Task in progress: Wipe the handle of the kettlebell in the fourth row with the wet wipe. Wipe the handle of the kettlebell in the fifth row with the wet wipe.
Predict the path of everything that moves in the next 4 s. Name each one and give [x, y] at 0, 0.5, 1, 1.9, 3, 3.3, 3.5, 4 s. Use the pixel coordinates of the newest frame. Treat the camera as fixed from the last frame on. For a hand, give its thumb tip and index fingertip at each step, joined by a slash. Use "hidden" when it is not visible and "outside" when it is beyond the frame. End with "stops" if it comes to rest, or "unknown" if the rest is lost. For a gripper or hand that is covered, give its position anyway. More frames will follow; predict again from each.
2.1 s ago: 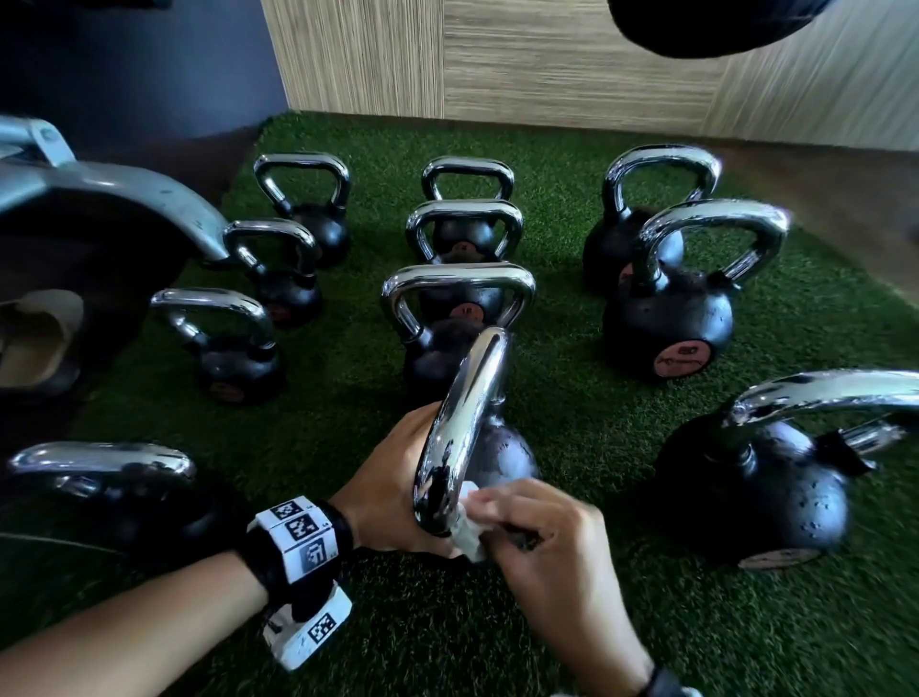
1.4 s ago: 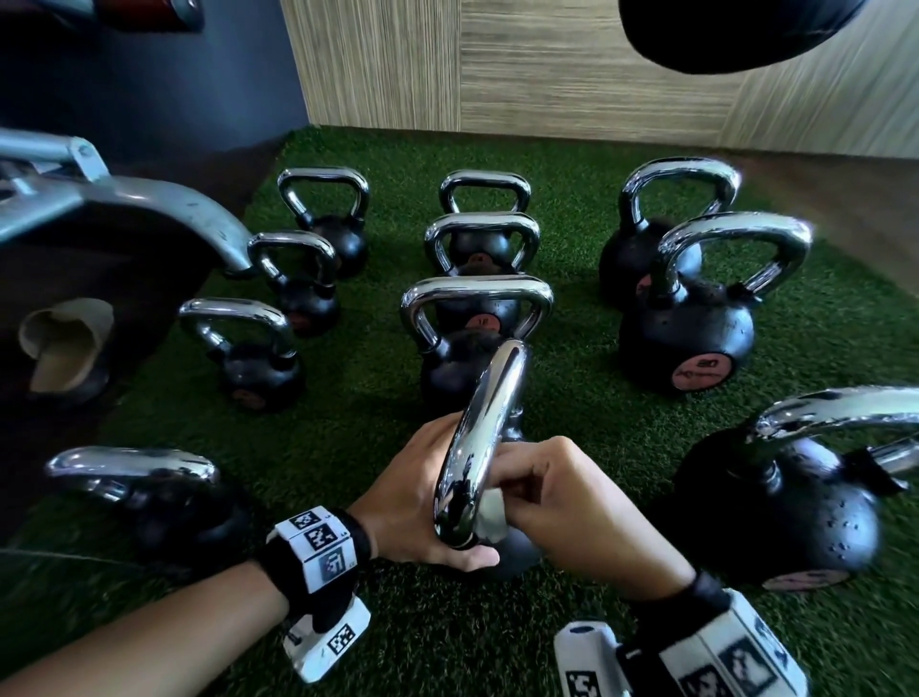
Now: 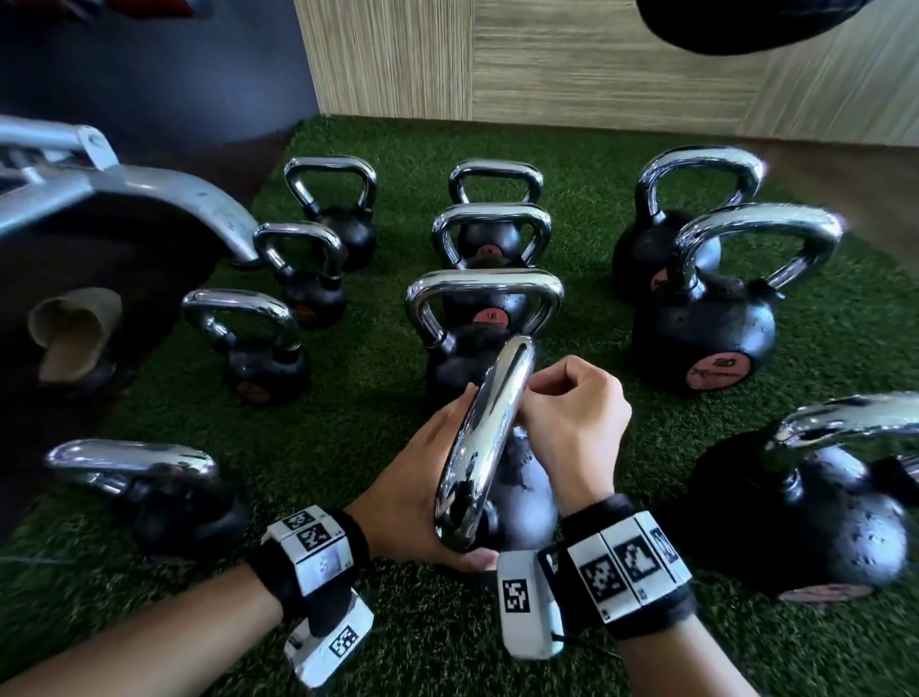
white wet wipe: hidden [556, 419] [541, 398] [584, 483] outside outside outside outside
black kettlebell with chrome handle: [492, 469] [488, 477] [492, 475] [491, 500] [604, 450] stops
left hand: [510, 550]/[487, 386] [411, 492]/[460, 381] [496, 492]/[501, 384] [403, 459]/[527, 377] [876, 501]/[727, 444] [866, 485]/[778, 448] [847, 481]/[780, 433] [833, 494]/[791, 439]
right hand: [518, 388]/[530, 395] [556, 419]/[551, 396] [482, 421]/[499, 383] [518, 470]/[555, 464] outside outside outside outside

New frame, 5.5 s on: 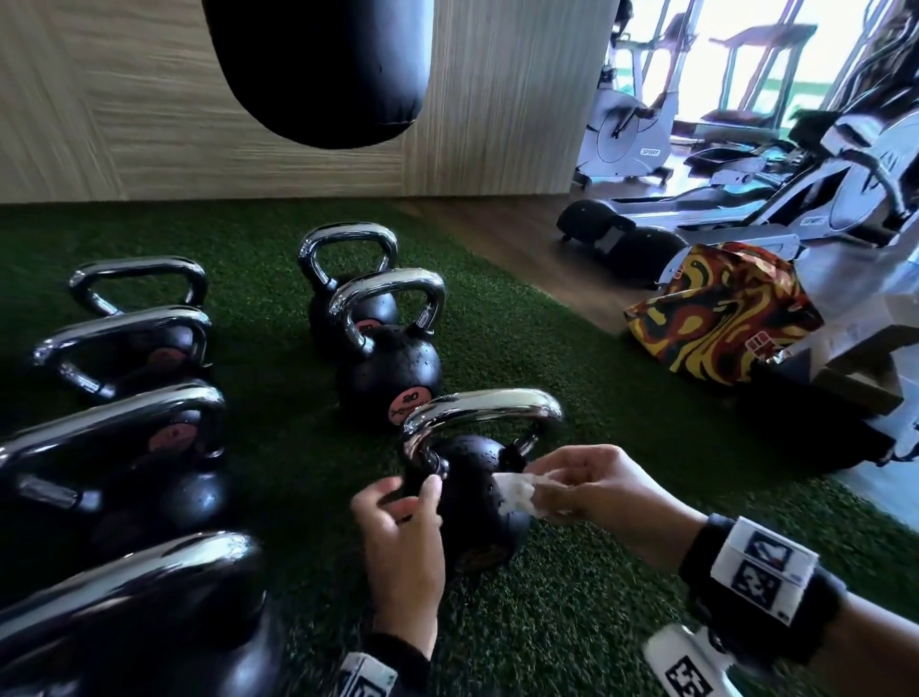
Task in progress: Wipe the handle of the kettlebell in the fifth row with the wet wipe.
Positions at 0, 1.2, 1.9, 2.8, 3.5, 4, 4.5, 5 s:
white wet wipe: [517, 492] [471, 395] [402, 455] [434, 429] [467, 398] [473, 392] [478, 431] [484, 506]
black kettlebell with chrome handle: [474, 481] [480, 483] [473, 480] [480, 476] [486, 464] stops
left hand: [437, 478]/[409, 481] [478, 407]/[479, 387] [382, 439]/[382, 423] [440, 418]/[427, 415] [464, 387]/[463, 378] [478, 377]/[467, 367] [486, 416]/[481, 402] [489, 511]/[481, 491]
right hand: [530, 500]/[528, 481] [501, 461]/[513, 444] [505, 473]/[511, 439] [530, 535]/[514, 502] [477, 459]/[487, 443] [479, 456]/[490, 441] [486, 466]/[485, 443] [476, 460]/[480, 440]

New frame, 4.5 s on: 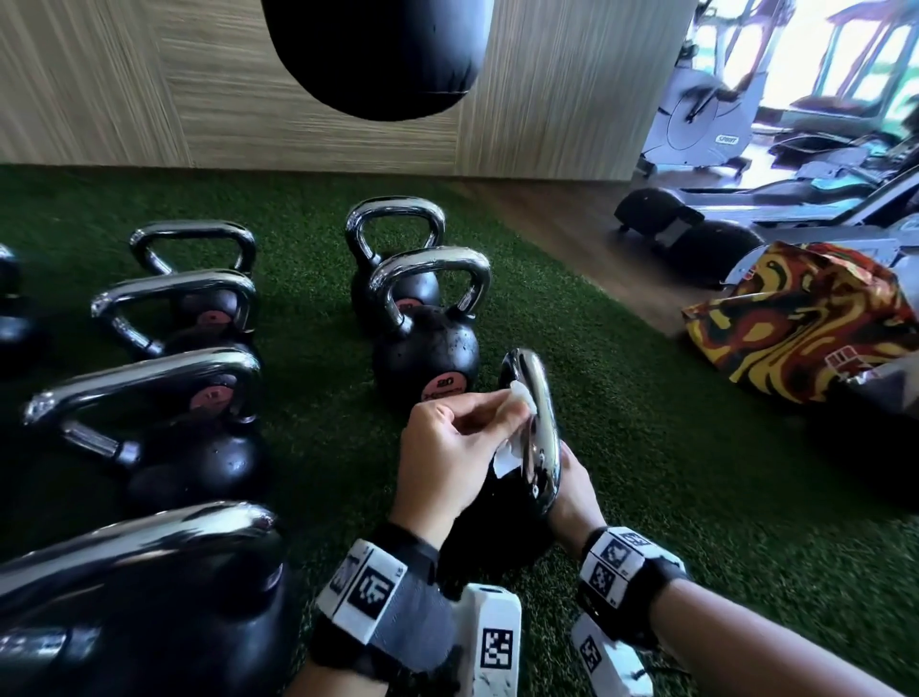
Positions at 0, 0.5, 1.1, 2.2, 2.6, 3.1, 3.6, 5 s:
white wet wipe: [514, 425] [513, 507] [482, 492] [546, 401] [576, 414] [540, 412] [545, 393] [530, 461]
left hand: [525, 411]/[520, 395] [518, 514]/[511, 491] [482, 474]/[478, 459] [469, 439]/[477, 417] [550, 506]/[493, 433] [527, 503]/[499, 427] [526, 500]/[498, 425] [519, 502]/[502, 427]
right hand: [519, 463]/[519, 438] [508, 455]/[514, 433] [521, 442]/[527, 452] [534, 408]/[532, 362] [577, 404]/[577, 387] [532, 418]/[543, 397] [536, 399]/[535, 388] [516, 487]/[535, 466]

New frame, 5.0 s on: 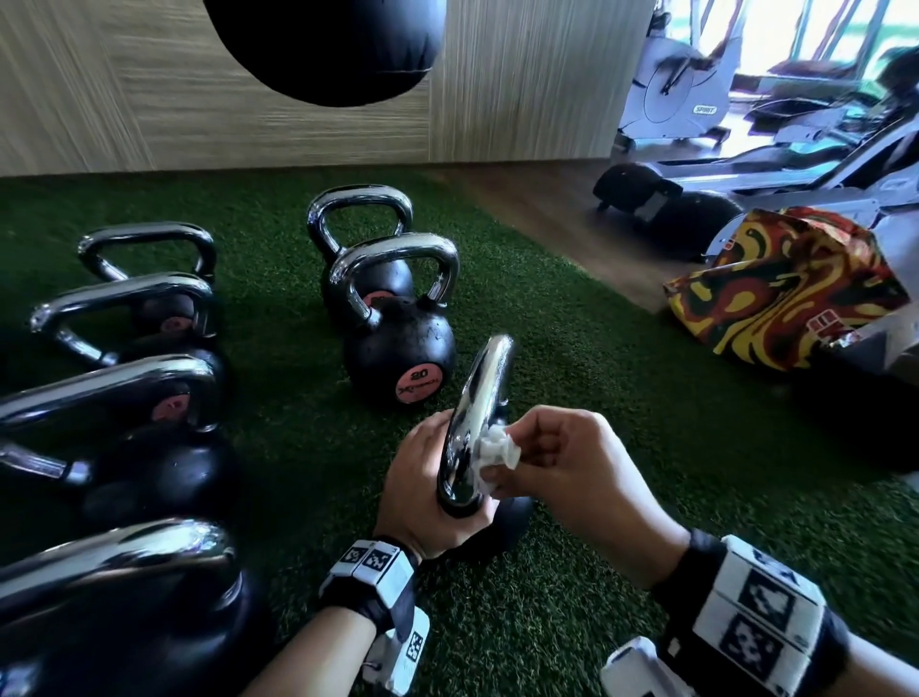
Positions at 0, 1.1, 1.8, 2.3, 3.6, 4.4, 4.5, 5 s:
white wet wipe: [495, 453] [488, 463] [516, 369] [515, 369] hidden [517, 254] [510, 221] [469, 209]
left hand: [492, 494]/[470, 418] [499, 493]/[468, 414] [499, 491]/[463, 412] [498, 490]/[459, 415] [454, 456]/[479, 360] [372, 303]/[377, 303] [344, 293]/[341, 296] [349, 333]/[329, 318]
right hand: [482, 481]/[500, 457] [479, 473]/[470, 464] [494, 382]/[513, 376] [502, 379]/[512, 375] [531, 366]/[510, 351] [525, 263]/[490, 248] [513, 232]/[489, 206] [459, 227]/[443, 203]

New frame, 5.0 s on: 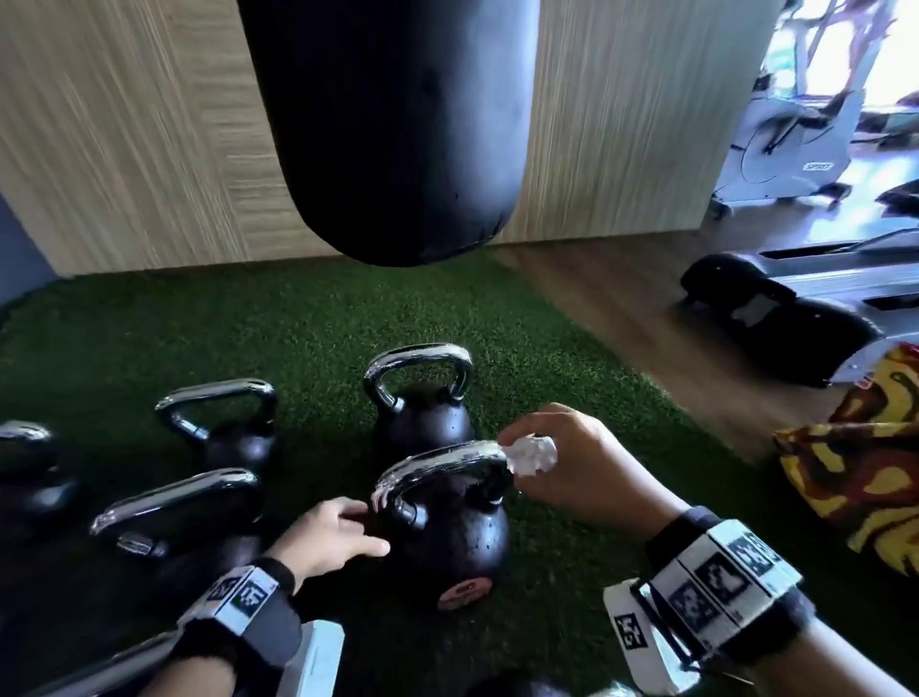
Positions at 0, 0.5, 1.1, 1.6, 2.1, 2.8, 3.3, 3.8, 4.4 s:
white wet wipe: [530, 456] [461, 438] [476, 442] [511, 490] [508, 425] [440, 442] [432, 465] [404, 491] [382, 520]
left hand: [390, 556]/[373, 518] [453, 539]/[432, 528] [451, 536]/[436, 515] [453, 536]/[432, 511] [409, 552]/[411, 523] [423, 415]/[439, 415] [438, 446]/[432, 423] [395, 463]/[396, 446] [372, 507]/[382, 495]
right hand: [517, 478]/[500, 444] [473, 446]/[449, 428] [485, 446]/[472, 434] [510, 480]/[500, 483] [513, 420]/[506, 411] [432, 433]/[437, 416] [514, 474]/[486, 428] [476, 522]/[474, 486] [478, 518]/[477, 487]

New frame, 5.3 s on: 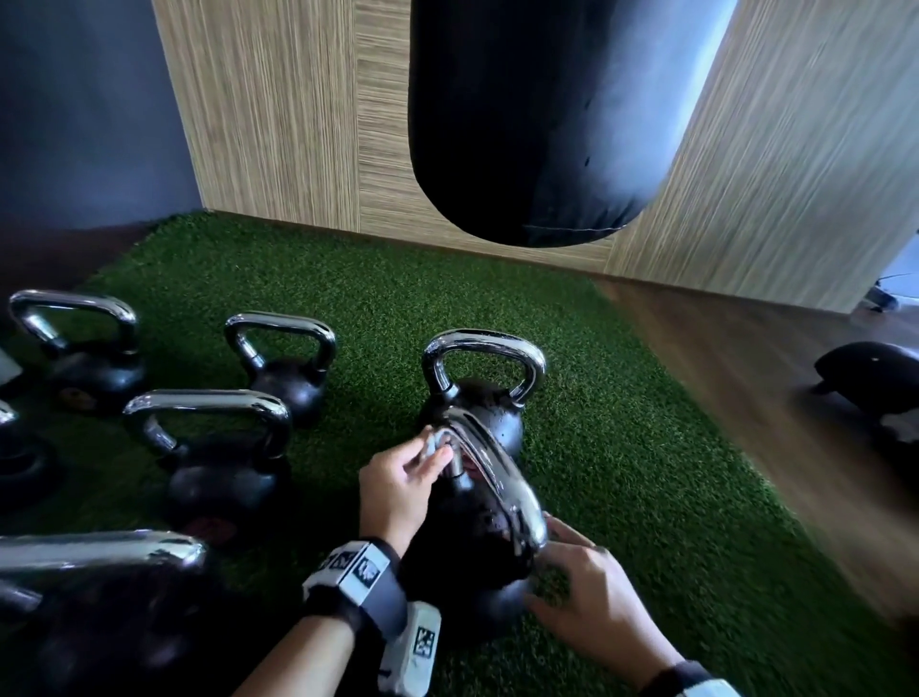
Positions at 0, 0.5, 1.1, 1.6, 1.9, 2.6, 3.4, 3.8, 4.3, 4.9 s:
white wet wipe: [431, 446] [456, 474] [467, 441] [459, 508] [452, 564] [436, 518] [502, 437] [524, 463] [496, 480] [507, 452]
left hand: [448, 450]/[435, 438] [460, 460]/[461, 448] [461, 429]/[465, 409] [460, 480]/[464, 459] [452, 538]/[460, 511] [442, 504]/[448, 472] [427, 455]/[463, 418] [508, 581]/[465, 474] [473, 574]/[484, 466] [474, 581]/[467, 468]
right hand: [529, 597]/[519, 572] [459, 531]/[478, 477] [472, 530]/[484, 476] [471, 530]/[483, 475] [471, 531]/[482, 475] [508, 470]/[496, 482] [501, 444]/[507, 425] [519, 461]/[534, 443] [492, 470]/[502, 493] [501, 435]/[502, 444]

